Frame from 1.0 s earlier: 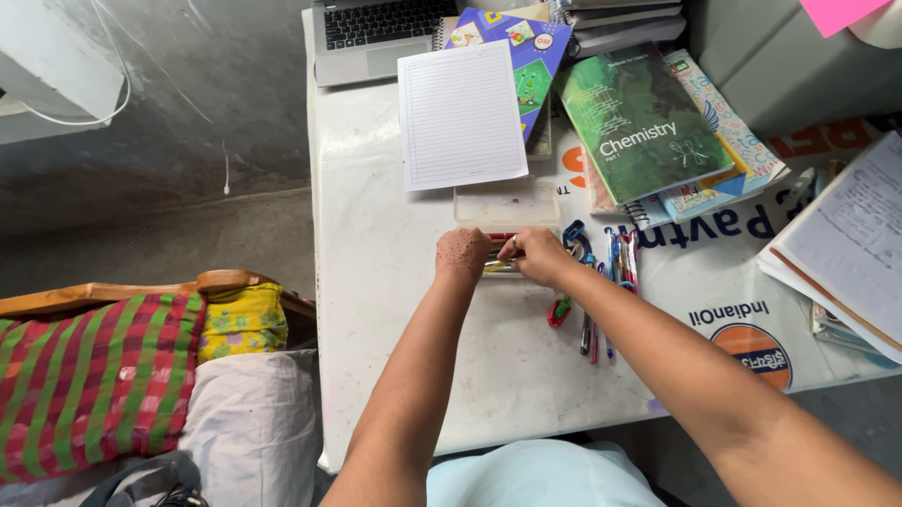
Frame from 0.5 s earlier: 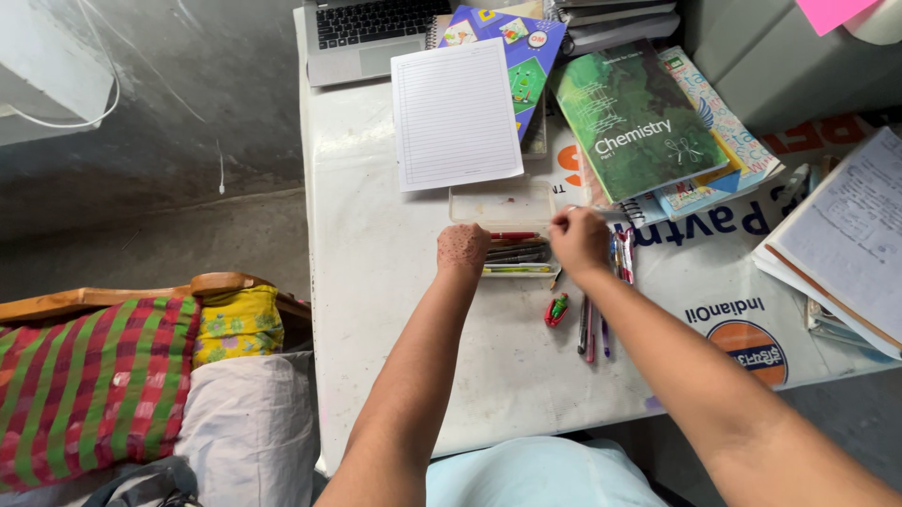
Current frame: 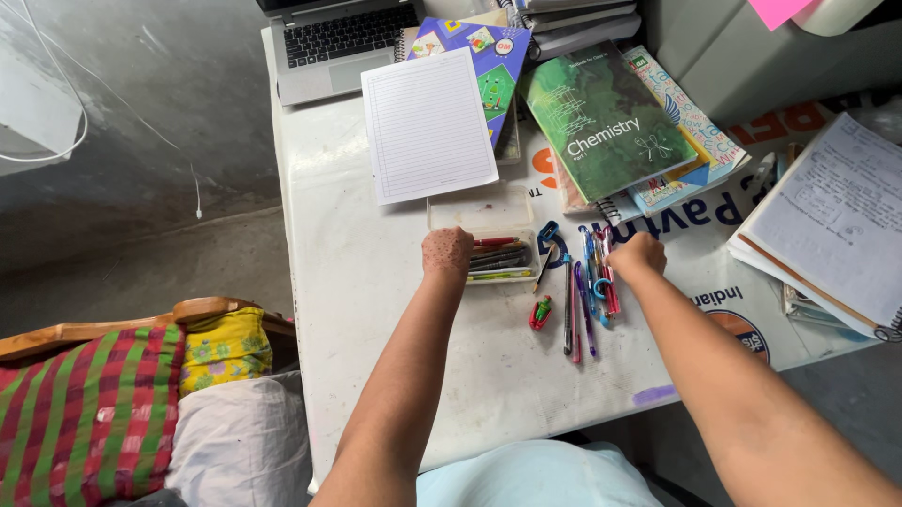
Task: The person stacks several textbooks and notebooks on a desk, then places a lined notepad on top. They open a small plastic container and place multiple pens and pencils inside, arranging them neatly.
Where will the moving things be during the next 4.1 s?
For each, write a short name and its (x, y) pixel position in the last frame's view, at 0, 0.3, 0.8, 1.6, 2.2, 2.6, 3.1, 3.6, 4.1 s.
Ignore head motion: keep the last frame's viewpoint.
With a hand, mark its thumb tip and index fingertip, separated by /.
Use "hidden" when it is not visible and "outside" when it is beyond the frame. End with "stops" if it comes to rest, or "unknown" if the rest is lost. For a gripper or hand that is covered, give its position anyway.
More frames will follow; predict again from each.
pink-purple pen: (599, 261) (598, 256) (586, 222) (487, 266) (494, 266) (494, 266) hidden hidden hidden
red and clear pen: (610, 275) (608, 268) (595, 215) (567, 254) (566, 242) (532, 264) (500, 278) (490, 264) (491, 262)
left hand: (452, 250)/(456, 248) (450, 250)/(455, 248) (450, 250)/(454, 249) (451, 255)/(455, 255) (449, 255)/(455, 253) (450, 263)/(456, 256) (473, 273)/(474, 258) (453, 268)/(449, 256) (454, 261)/(459, 265)
right hand: (605, 260)/(628, 253) (605, 260)/(618, 256) (583, 226)/(584, 217) (513, 267)/(483, 256) (567, 253)/(570, 245) (539, 271)/(535, 265) (521, 286)/(514, 283) (528, 264)/(527, 257) (525, 259)/(524, 257)

